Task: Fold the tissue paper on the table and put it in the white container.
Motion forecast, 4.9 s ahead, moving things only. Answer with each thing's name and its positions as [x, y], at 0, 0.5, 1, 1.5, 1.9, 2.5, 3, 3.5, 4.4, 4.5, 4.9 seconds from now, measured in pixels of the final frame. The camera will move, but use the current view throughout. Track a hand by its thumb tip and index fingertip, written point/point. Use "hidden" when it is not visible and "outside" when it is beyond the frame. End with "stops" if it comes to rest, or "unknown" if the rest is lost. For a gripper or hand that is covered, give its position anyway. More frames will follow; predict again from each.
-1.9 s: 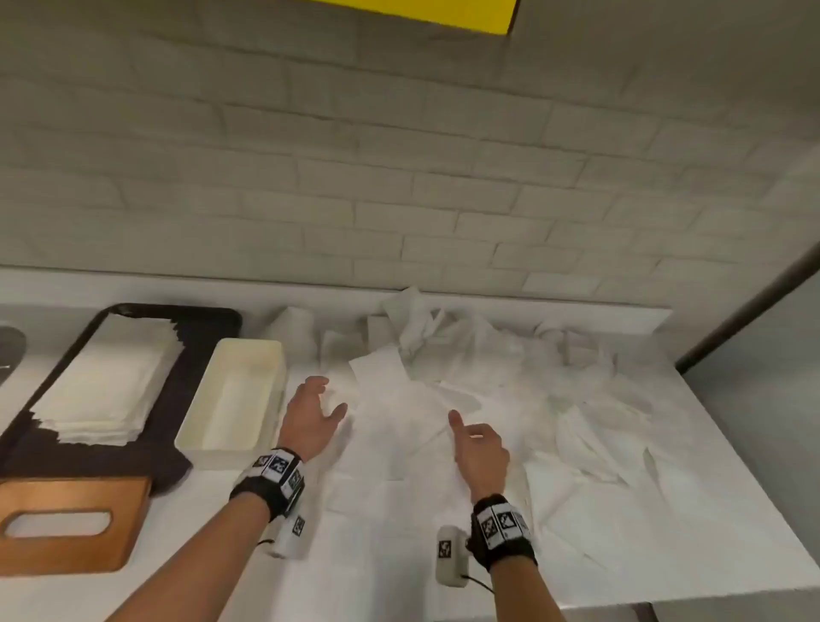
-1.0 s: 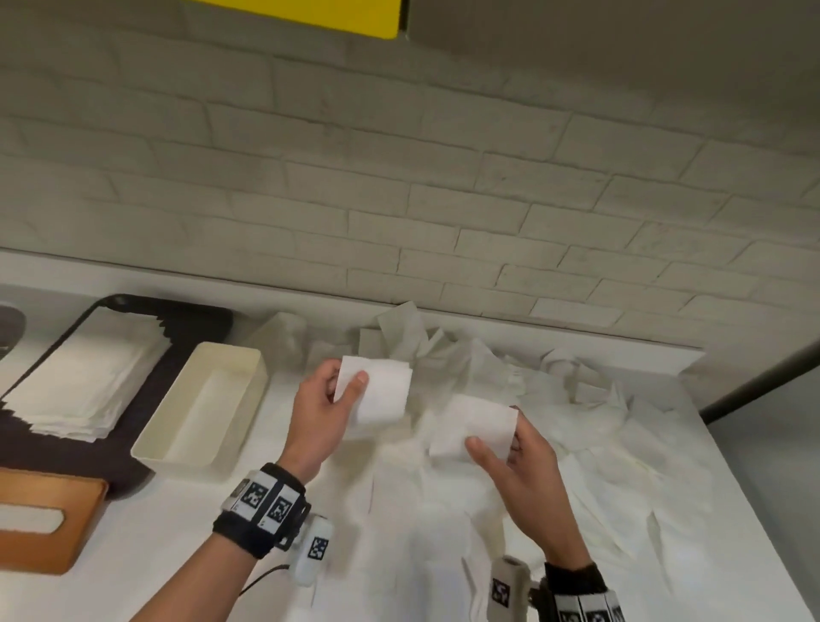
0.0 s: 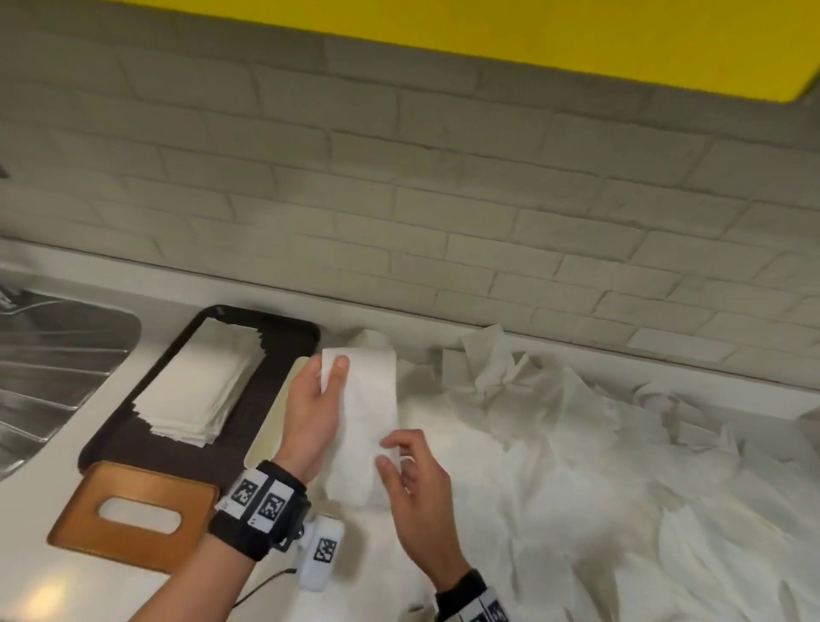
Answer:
white tissue sheet: [360, 421] [294, 402] [290, 411] [290, 411] hidden hidden hidden hidden hidden hidden hidden
white tissue sheet: hidden hidden hidden [427, 430] [384, 433] [201, 390] [281, 371] [289, 383] [312, 404] [291, 414] [291, 414]
white tissue sheet: hidden hidden [456, 389] [501, 407] [484, 387] [300, 410] hidden hidden hidden hidden hidden
left hand: [341, 356]/[348, 371] [263, 428]/[256, 406] [319, 429]/[320, 410] [430, 497]/[417, 472] [379, 425]/[359, 424] [201, 368]/[196, 373] [278, 356]/[271, 340] [284, 344]/[280, 333] [310, 410]/[315, 387] [346, 414]/[353, 394] [405, 406]/[404, 382]
right hand: [388, 455]/[393, 440] [291, 439]/[297, 426] [439, 417]/[468, 392] [510, 414]/[522, 400] [477, 366]/[476, 367] [316, 440]/[302, 432] [285, 374]/[309, 372] [307, 393]/[317, 377] [420, 426]/[445, 404] [427, 425]/[438, 412] [449, 405]/[446, 400]

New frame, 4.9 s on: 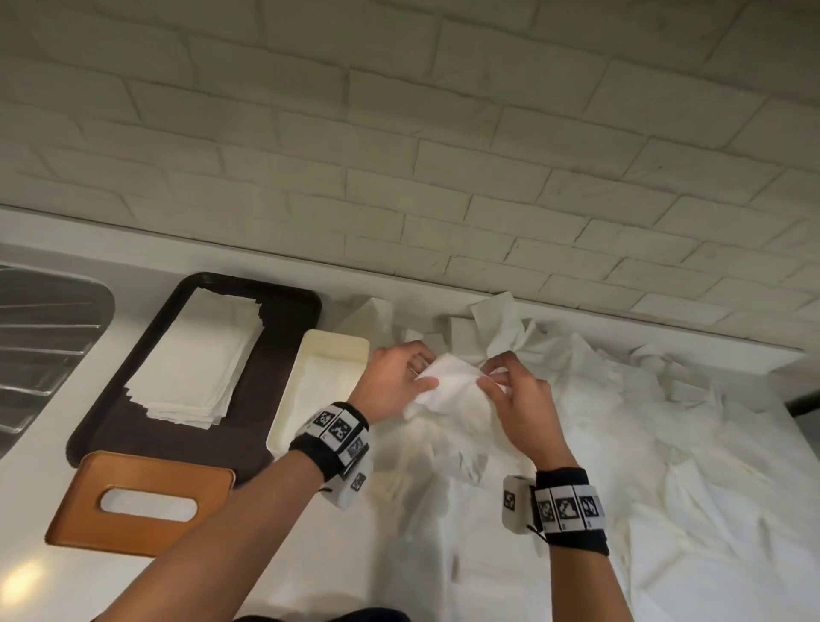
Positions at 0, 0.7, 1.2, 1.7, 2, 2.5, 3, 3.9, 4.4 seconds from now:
white tissue sheet: [451, 386] [445, 426] [416, 384] [288, 366] [212, 379] [266, 389] [337, 367] [313, 348] [319, 376]
white tissue sheet: hidden hidden [494, 473] [406, 385] [322, 364] hidden hidden hidden hidden
left hand: [436, 381]/[433, 356] [429, 435]/[429, 390] [421, 354]/[406, 351] [287, 348]/[254, 322] [181, 345]/[164, 330] [259, 373]/[229, 319] [303, 348]/[317, 364] [312, 307]/[306, 302] [303, 373]/[305, 333]
right hand: [481, 379]/[480, 374] [458, 435]/[459, 440] [506, 466]/[496, 417] [415, 359]/[419, 335] [333, 370]/[330, 356] [326, 325]/[304, 355] [355, 331]/[369, 326] [337, 370]/[338, 369] [316, 415]/[325, 397]

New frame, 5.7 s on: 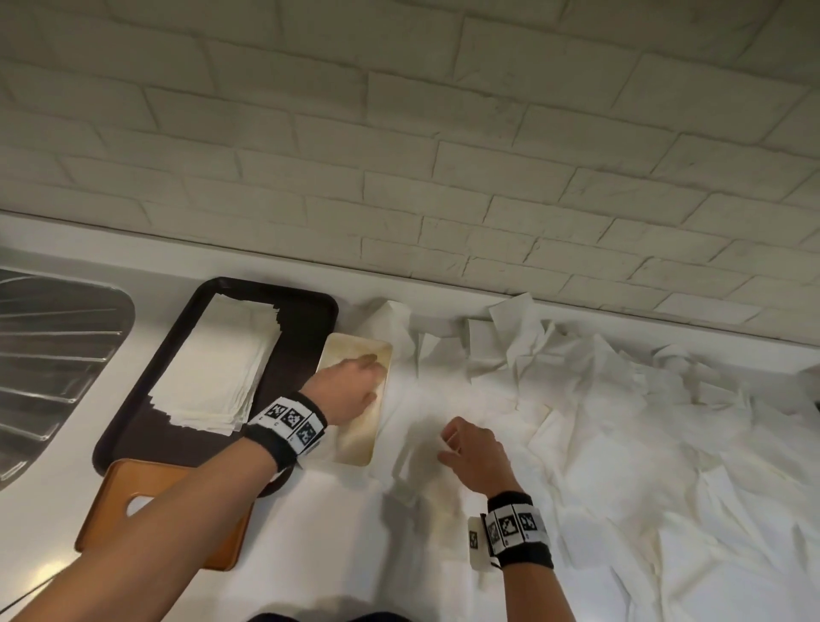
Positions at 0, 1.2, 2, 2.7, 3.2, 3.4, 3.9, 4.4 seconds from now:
white tissue sheet: [336, 417] [341, 400] [345, 385] hidden hidden hidden hidden hidden
white tissue sheet: [442, 372] [442, 372] [441, 369] [421, 361] [396, 365] [370, 368] [347, 382] [345, 400]
left hand: [372, 393]/[382, 371] [339, 441]/[339, 423] [340, 452]/[334, 436] [400, 324]/[396, 328] [388, 337]/[378, 328] [353, 313]/[362, 312] [328, 368]/[334, 344] [327, 422]/[328, 383]
right hand: [434, 454]/[444, 441] [348, 371]/[348, 361] [436, 386]/[472, 376] [428, 384]/[458, 328] [397, 376]/[417, 357] [381, 385]/[405, 364] [348, 416]/[352, 404] [392, 329]/[377, 316]

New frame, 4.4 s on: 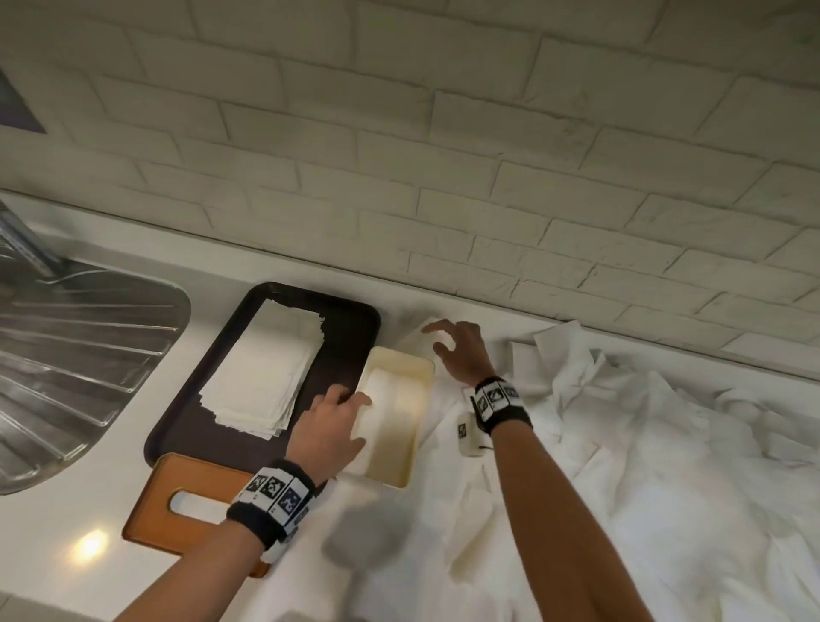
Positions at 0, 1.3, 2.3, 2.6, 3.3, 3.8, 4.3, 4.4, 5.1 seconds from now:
white tissue sheet: [423, 336] [468, 401] [389, 423] [393, 420] hidden hidden hidden hidden hidden
white tissue sheet: hidden hidden hidden [490, 415] [438, 400] [403, 402] [381, 405] [385, 402] [377, 423]
white tissue sheet: hidden hidden hidden hidden hidden hidden [475, 522] [475, 522] [492, 559]
left hand: [364, 438]/[369, 398] [450, 400]/[445, 379] [357, 426]/[351, 387] [397, 423]/[402, 404] [432, 390]/[431, 375] [392, 366]/[394, 364] [358, 408]/[341, 372] [350, 425]/[345, 382] [478, 516]/[469, 490]
right hand: [435, 347]/[420, 333] [488, 415]/[518, 405] [436, 407]/[442, 399] [471, 445]/[479, 430] [440, 422]/[456, 412] [423, 431]/[424, 426] [376, 448]/[384, 430] [368, 456]/[383, 432] [514, 560]/[530, 558]

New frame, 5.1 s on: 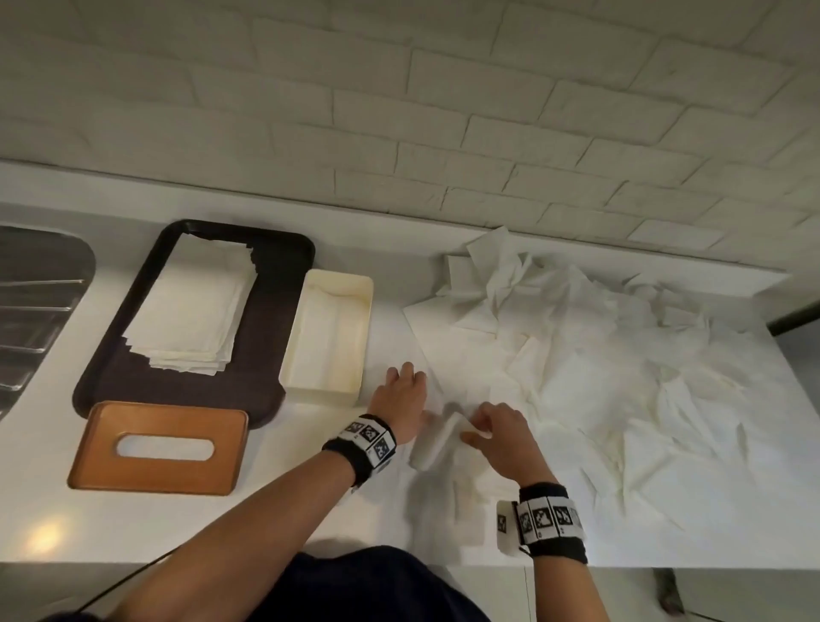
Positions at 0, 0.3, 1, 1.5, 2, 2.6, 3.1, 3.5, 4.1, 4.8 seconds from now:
white tissue sheet: [442, 439] [466, 419] [371, 332] [332, 328] [336, 344] [324, 335] hidden hidden hidden hidden
white tissue sheet: hidden hidden hidden [444, 430] [444, 404] [423, 355] [338, 335] [333, 358] hidden hidden
white tissue sheet: hidden hidden hidden hidden hidden hidden [440, 401] [420, 370] [336, 311] [324, 324]
left hand: [428, 408]/[418, 388] [431, 398]/[425, 392] [361, 290]/[343, 247] [323, 287]/[334, 266] [339, 345]/[349, 329] [419, 344]/[412, 341] [304, 320]/[324, 306] [365, 299]/[348, 302] [322, 315]/[328, 278] [327, 369]/[320, 321]
right hand: [461, 437]/[475, 431] [498, 421]/[496, 425] [394, 347]/[429, 302] [334, 372]/[336, 354] [434, 388]/[442, 366] [440, 348]/[449, 340] [417, 404]/[435, 379] [419, 358]/[439, 368] [348, 327]/[349, 308] [422, 364]/[437, 356]

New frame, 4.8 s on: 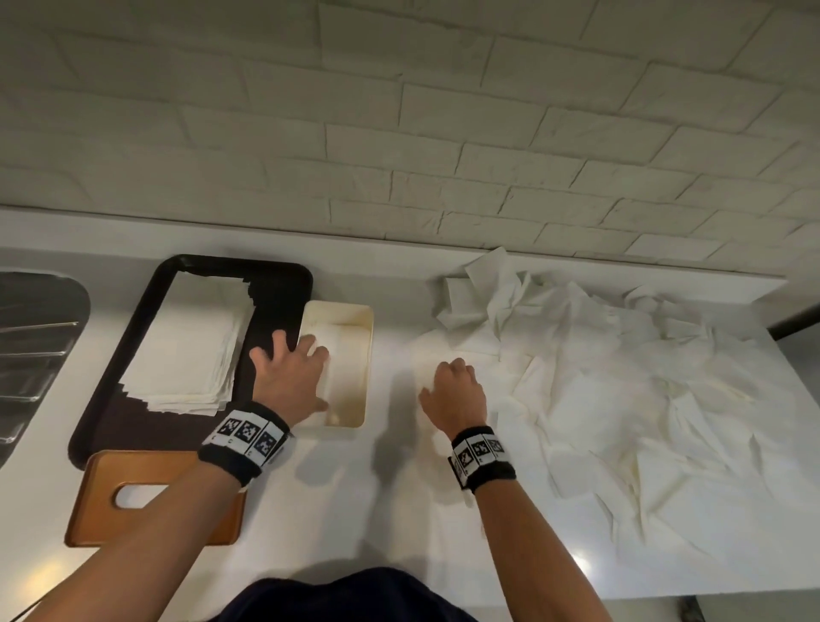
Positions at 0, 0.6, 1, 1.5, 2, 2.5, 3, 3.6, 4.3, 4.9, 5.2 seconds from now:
white tissue sheet: [442, 359] [414, 349] [363, 335] [336, 365] [340, 375] [335, 375] [335, 375] [335, 375] hidden hidden hidden
white tissue sheet: hidden hidden [512, 492] [512, 492] [512, 492] [493, 453] [456, 389] [483, 387] [345, 341] [341, 386] [338, 375]
white tissue sheet: hidden hidden hidden hidden hidden hidden [504, 462] [489, 409] hidden hidden hidden
left hand: [331, 404]/[321, 354] [408, 333]/[402, 333] [346, 314]/[334, 285] [324, 350]/[336, 343] [363, 370]/[365, 339] [492, 494]/[482, 425] [442, 381]/[435, 380] [452, 353]/[486, 366] [328, 290]/[312, 281] [339, 412]/[355, 365] [395, 369]/[395, 345]
right hand: [427, 392]/[442, 383] [436, 351]/[422, 344] [376, 374]/[400, 333] [336, 389]/[337, 370] [492, 412]/[483, 401] [491, 463]/[503, 460] [508, 442]/[512, 435] [465, 375]/[473, 359] [360, 381]/[356, 370] [455, 399]/[447, 379] [507, 414]/[497, 410]

